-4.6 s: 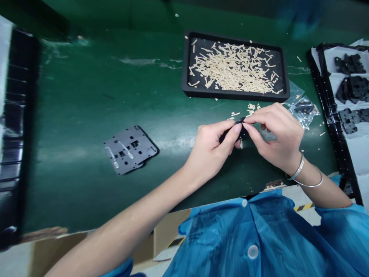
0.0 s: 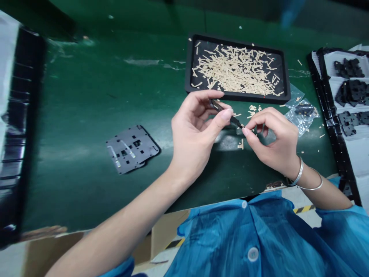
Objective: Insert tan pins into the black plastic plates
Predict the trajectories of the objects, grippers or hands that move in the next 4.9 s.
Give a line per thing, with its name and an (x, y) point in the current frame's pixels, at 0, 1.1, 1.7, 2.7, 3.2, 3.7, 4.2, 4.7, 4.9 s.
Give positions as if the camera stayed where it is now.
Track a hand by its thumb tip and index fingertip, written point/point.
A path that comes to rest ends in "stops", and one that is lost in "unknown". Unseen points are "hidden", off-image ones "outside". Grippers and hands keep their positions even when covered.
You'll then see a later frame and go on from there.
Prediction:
left hand: (235, 108)/(224, 99) (226, 102)/(213, 101) (226, 106)/(212, 102) (237, 115)/(219, 105) (236, 115)/(219, 109) (229, 107)/(220, 109) (234, 112)/(216, 108) (232, 109)/(219, 110) (233, 110)/(219, 110)
right hand: (245, 128)/(249, 137) (245, 125)/(245, 128) (244, 124)/(248, 119) (246, 123)/(247, 131) (246, 124)/(248, 126) (242, 121)/(245, 127) (246, 121)/(246, 128) (241, 126)/(243, 132) (244, 123)/(246, 131)

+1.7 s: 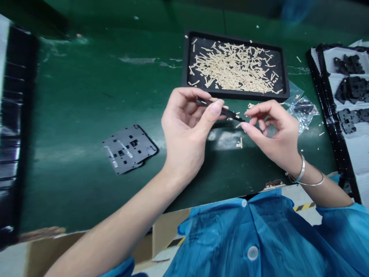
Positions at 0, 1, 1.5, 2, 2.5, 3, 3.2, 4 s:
black plastic plate: (221, 110) (222, 111) (222, 111) (224, 114) (222, 111) (224, 113) (224, 113) (227, 118)
left hand: (223, 104)/(209, 100) (234, 113)/(216, 103) (233, 113)/(216, 107) (226, 105)/(217, 107) (231, 110)/(213, 106) (229, 108)/(216, 108) (230, 108)/(216, 108) (235, 107)/(222, 110)
right hand: (242, 123)/(246, 117) (244, 121)/(245, 130) (244, 122)/(246, 125) (240, 119)/(244, 125) (244, 120)/(244, 126) (239, 124)/(241, 131) (242, 121)/(244, 129) (240, 122)/(248, 127)

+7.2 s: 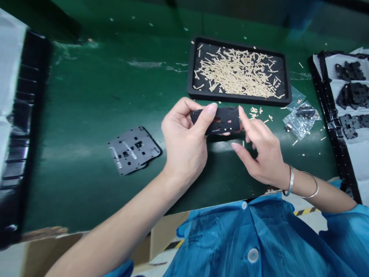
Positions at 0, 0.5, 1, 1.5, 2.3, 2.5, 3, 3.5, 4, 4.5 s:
black plastic plate: (217, 122) (229, 132) (230, 134) (236, 135) (243, 140) (248, 140) (240, 130) (240, 144) (242, 147) (259, 35)
left hand: (221, 101)/(204, 119) (234, 113)/(214, 123) (232, 117)/(216, 126) (238, 122)/(223, 129) (245, 127)/(228, 133) (246, 128)/(228, 134) (239, 115)/(219, 122) (247, 128)/(236, 139) (251, 126)/(234, 142) (202, 90)/(201, 85)
right hand: (232, 144)/(230, 109) (247, 128)/(235, 120) (242, 133)/(235, 126) (243, 126)/(248, 133) (242, 132)/(251, 134) (240, 128)/(252, 136) (239, 133)/(252, 137) (240, 141)/(253, 145) (236, 137)/(245, 137) (274, 50)/(269, 56)

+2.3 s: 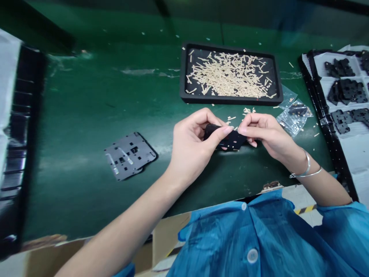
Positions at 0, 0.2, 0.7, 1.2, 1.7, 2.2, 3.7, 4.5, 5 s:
black plastic plate: (226, 138) (233, 139) (222, 129) (228, 144) (229, 148) (240, 35) (310, 11) stops
small dark component with yellow film: hidden hidden hidden hidden hidden hidden (237, 129) (237, 127) (234, 119)
left hand: (236, 127)/(220, 134) (237, 128)/(221, 135) (229, 115)/(210, 124) (239, 128)/(229, 139) (243, 126)/(227, 143) (192, 93)/(192, 89) (238, 126)/(234, 135) (237, 126)/(238, 133) (234, 119)/(238, 124)
right hand: (232, 132)/(243, 134) (230, 128)/(245, 136) (230, 134)/(244, 137) (233, 141)/(246, 144) (228, 138)/(239, 137) (261, 51)/(258, 57) (242, 129)/(242, 133) (241, 126)/(236, 130) (241, 122)/(239, 125)

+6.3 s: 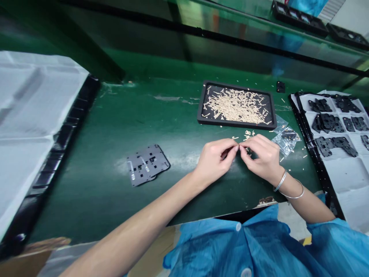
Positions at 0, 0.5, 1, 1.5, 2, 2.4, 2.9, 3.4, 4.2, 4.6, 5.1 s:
black plastic plate: (153, 160) (153, 160) (153, 160) (153, 160) (153, 160) (153, 160) (153, 160) (150, 160) (147, 156) (222, 139) (224, 143)
small dark component with yellow film: (239, 145) (240, 150) (238, 153) (242, 150) (240, 149) (240, 150) (243, 153) (248, 145) (244, 148) (243, 146) (238, 151)
left hand: (237, 147)/(238, 156) (240, 151)/(237, 160) (237, 152)/(230, 162) (244, 153)/(235, 149) (243, 151)/(232, 150) (243, 150)/(233, 150) (246, 154)/(235, 154) (163, 154)/(149, 147) (164, 154)/(148, 154) (233, 134)/(222, 135) (231, 138)/(224, 138)
right hand: (242, 145)/(240, 151) (265, 127)/(257, 127) (241, 153)/(241, 156) (242, 149)/(244, 153) (240, 148)/(242, 149) (238, 151)/(243, 151) (240, 153)/(244, 155) (245, 145)/(250, 148) (242, 146)/(247, 148) (242, 145)/(247, 147) (240, 155)/(243, 157)

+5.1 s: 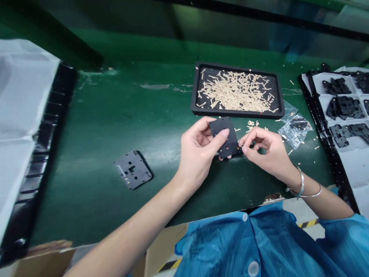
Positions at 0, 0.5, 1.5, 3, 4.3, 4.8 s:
small dark component with yellow film: (240, 146) (240, 149) (240, 152) (240, 148) (241, 150) (240, 155)
right hand: (243, 151)/(247, 152) (241, 151)/(247, 154) (239, 151)/(245, 152) (237, 145)/(244, 149) (235, 150)/(243, 146) (235, 157)/(242, 152)

